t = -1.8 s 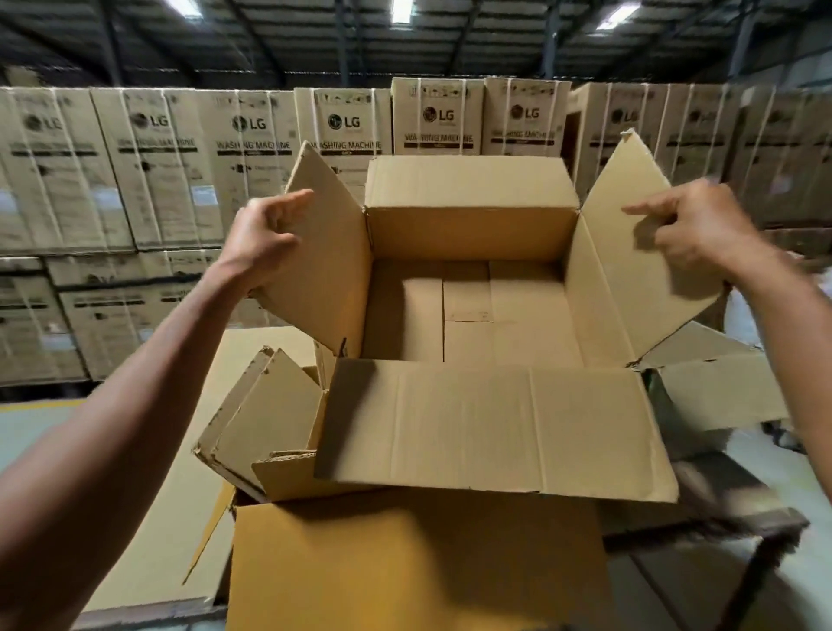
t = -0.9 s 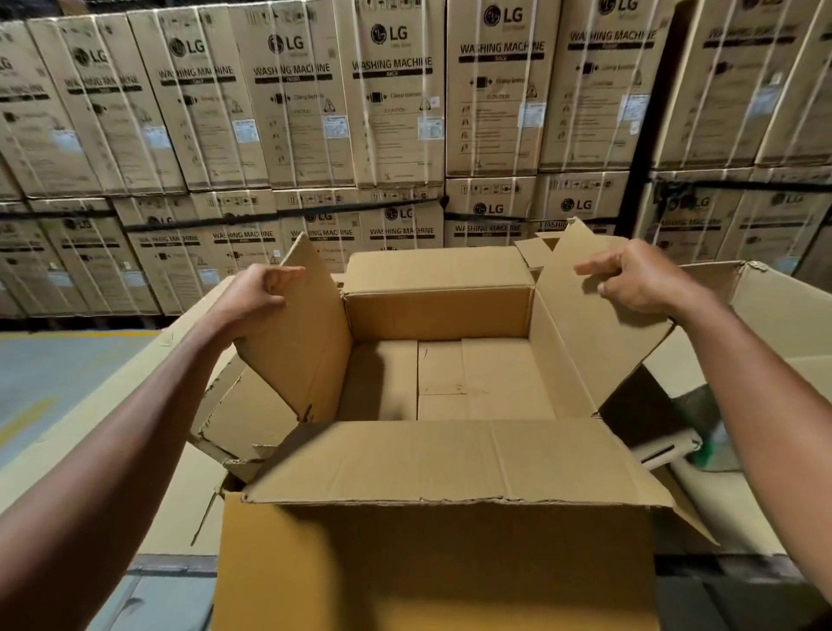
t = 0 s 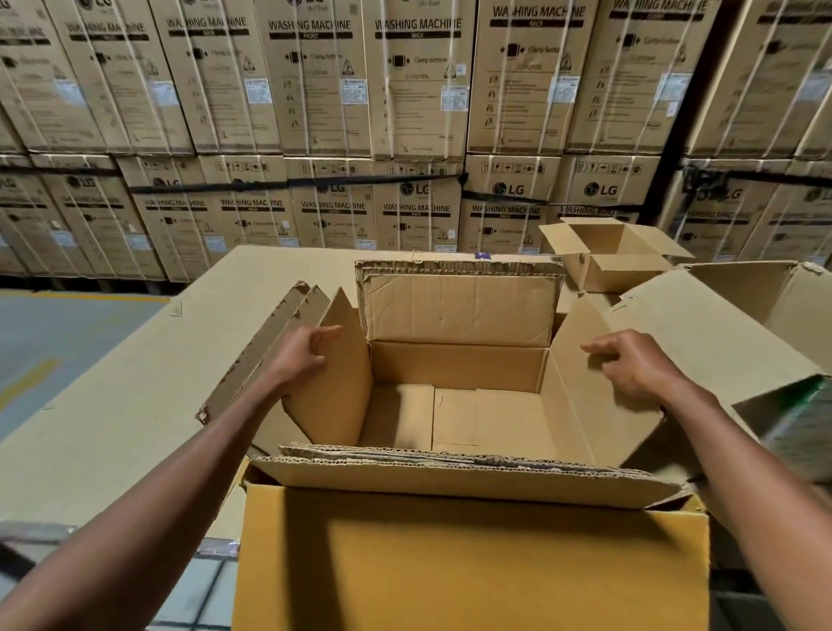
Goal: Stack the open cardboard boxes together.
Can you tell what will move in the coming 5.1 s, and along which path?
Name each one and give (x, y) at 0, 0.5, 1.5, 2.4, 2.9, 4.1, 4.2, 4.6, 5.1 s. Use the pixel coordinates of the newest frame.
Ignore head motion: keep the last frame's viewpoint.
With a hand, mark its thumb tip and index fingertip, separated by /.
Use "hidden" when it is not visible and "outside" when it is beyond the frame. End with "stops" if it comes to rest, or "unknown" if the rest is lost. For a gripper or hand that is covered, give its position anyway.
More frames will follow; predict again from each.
wide shallow brown cardboard box: (455, 397) (454, 406) (456, 406) (463, 381) stops
left hand: (313, 364)/(332, 331) (313, 379)/(333, 345) (307, 381)/(316, 371) (507, 403)/(538, 365) outside outside outside outside outside
right hand: (616, 372)/(585, 346) (605, 390)/(577, 364) (624, 423)/(614, 401) (772, 546)/(765, 501) outside outside outside outside outside

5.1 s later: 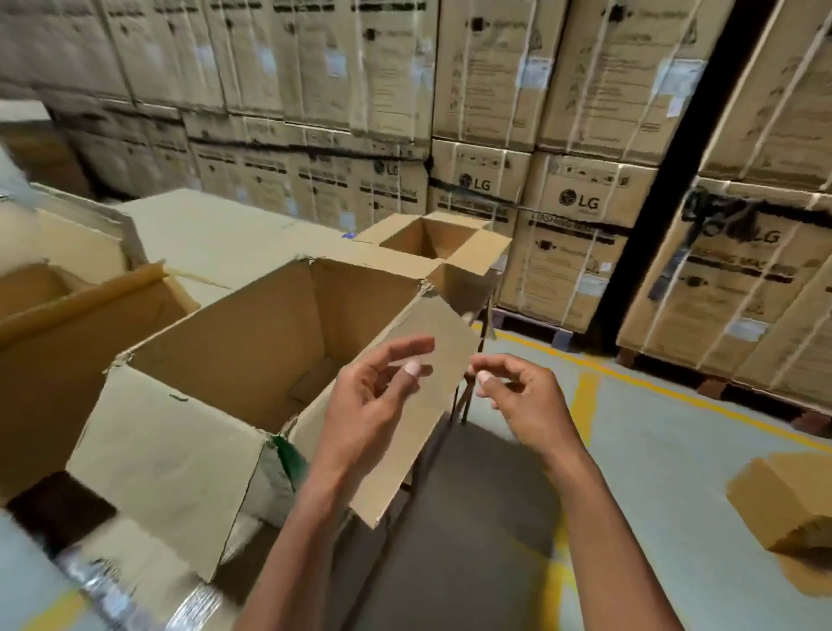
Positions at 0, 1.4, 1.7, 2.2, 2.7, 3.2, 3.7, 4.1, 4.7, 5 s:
worn cardboard box with green print: (266, 377) (307, 363) (322, 358) (324, 355) (303, 367) (310, 363) (332, 362) (342, 405) outside outside
left hand: (420, 361)/(433, 340) (126, 474)/(99, 433) (110, 375)/(116, 337) (165, 314)/(167, 291) (157, 326)/(162, 299) (165, 331)/(160, 299) (148, 391)/(138, 325) (163, 592)/(105, 451) unknown
right hand: (481, 374)/(469, 360) (394, 265)/(384, 259) (387, 250)/(379, 243) (391, 261)/(373, 256) (404, 277)/(386, 268) (390, 220)/(364, 213) (406, 212)/(379, 207) (405, 216)/(369, 202) (330, 387)/(250, 384) (198, 625)/outside

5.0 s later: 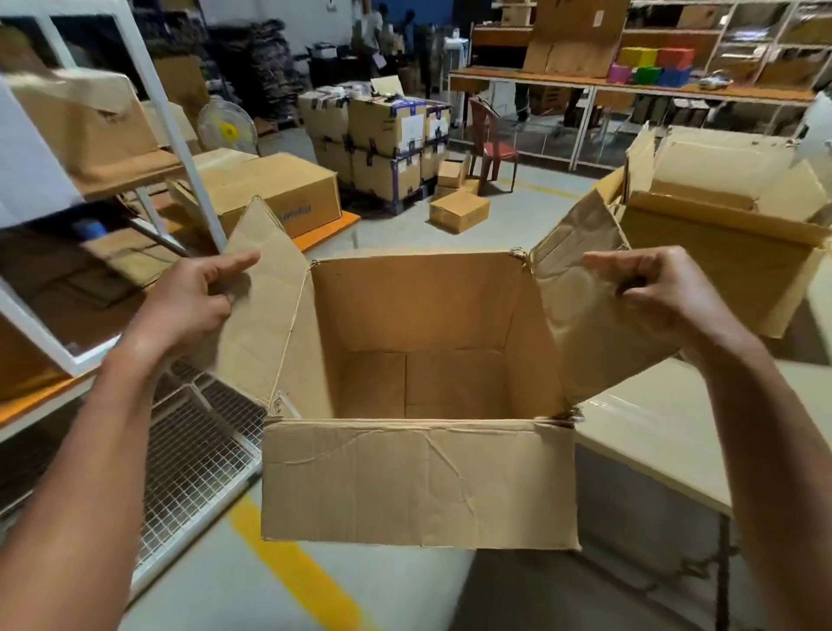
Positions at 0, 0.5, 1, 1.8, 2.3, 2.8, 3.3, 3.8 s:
worn cardboard box with green print: (420, 384) (401, 316) (416, 258) (463, 195) (492, 180) (493, 172) (475, 167) (459, 134)
left hand: (226, 303)/(255, 250) (294, 248)/(320, 218) (348, 205)/(371, 187) (435, 155)/(453, 147) (474, 144)/(491, 136) (503, 143)/(518, 140) (504, 139)/(519, 134) (499, 100)/(513, 94)
right hand: (626, 303)/(588, 254) (514, 271)/(501, 245) (501, 231)/(494, 215) (524, 191)/(525, 181) (541, 186)/(549, 175) (519, 187)/(534, 181) (483, 176)/(501, 172) (461, 126)/(478, 120)

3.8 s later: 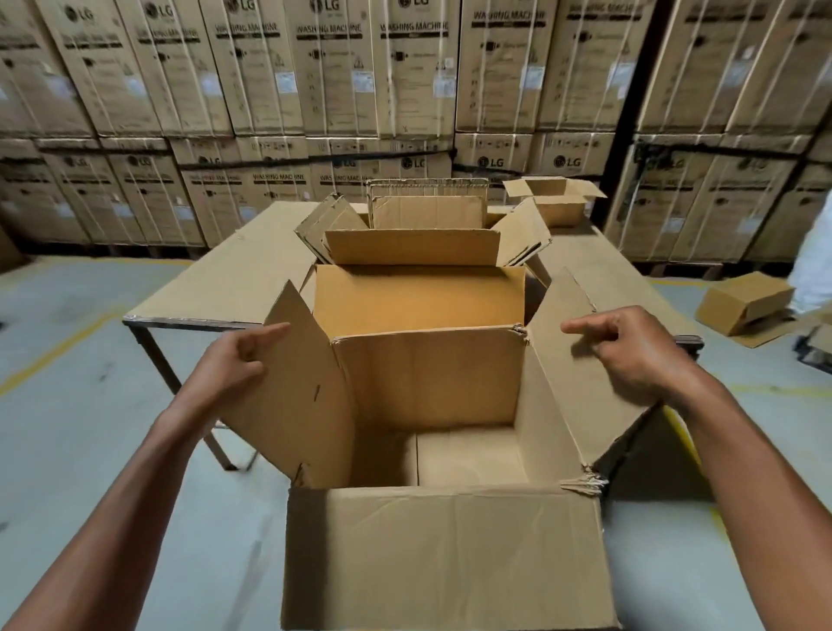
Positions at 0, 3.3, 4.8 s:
worn cardboard box with green print: (435, 455) hidden (429, 254)

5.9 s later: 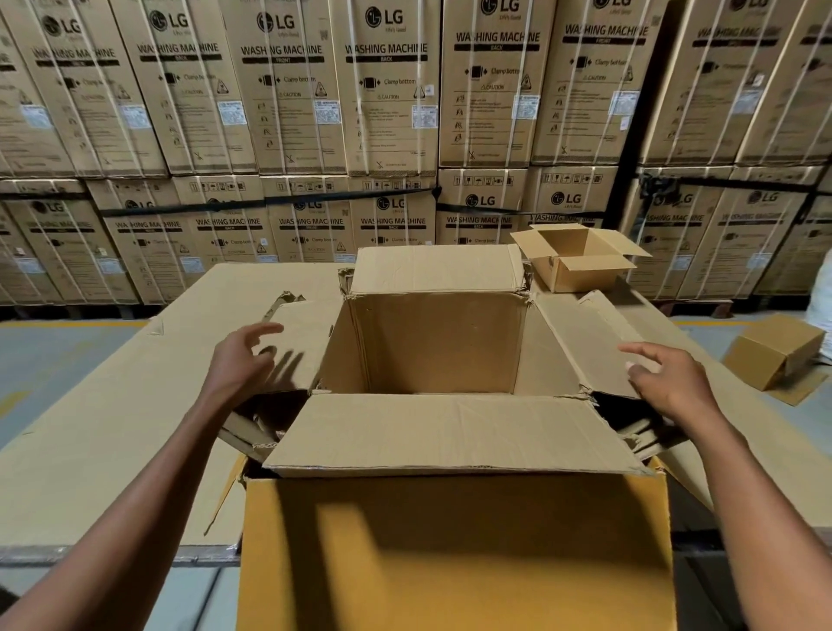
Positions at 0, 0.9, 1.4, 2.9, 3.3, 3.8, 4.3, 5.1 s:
left hand: (270, 356)/(286, 330) (829, 540)/outside outside outside (792, 297)/(787, 287) (707, 250)/(704, 239) (654, 239)/(646, 232) (614, 254)/(601, 245)
right hand: (628, 364)/(618, 346) outside outside outside (823, 293)/(816, 288) (718, 246)/(713, 244) (645, 221)/(642, 220) (576, 217)/(570, 216)

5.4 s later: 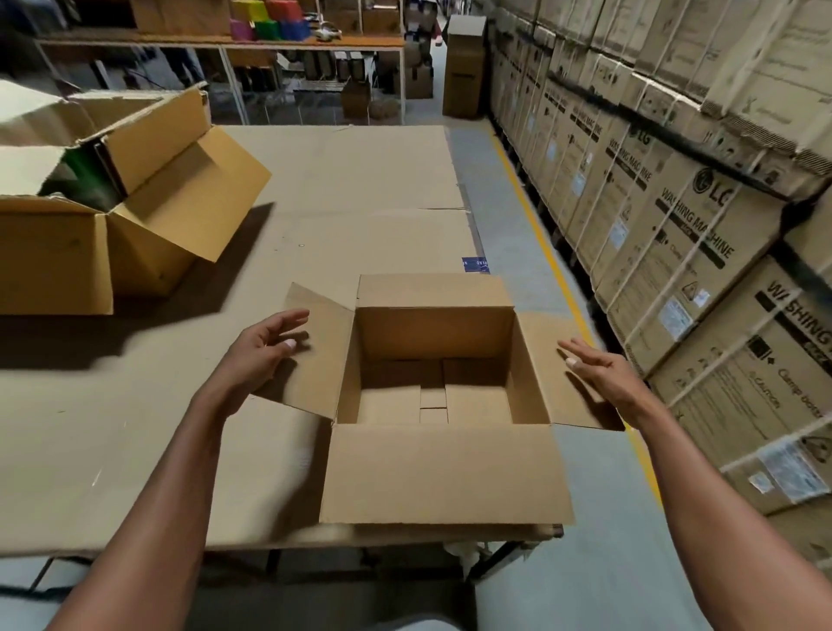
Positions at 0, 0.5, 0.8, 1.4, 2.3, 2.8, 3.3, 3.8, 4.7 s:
small brown cardboard box: (437, 393) (438, 394) (439, 394) (411, 433) outside outside outside outside outside
left hand: (290, 345)/(308, 312) (312, 329)/(332, 296) (302, 345)/(331, 305) (233, 436)/(248, 374) unknown
right hand: (568, 366)/(556, 344) (573, 343)/(560, 315) (577, 351)/(554, 319) (549, 347)/(504, 313) outside outside outside outside outside

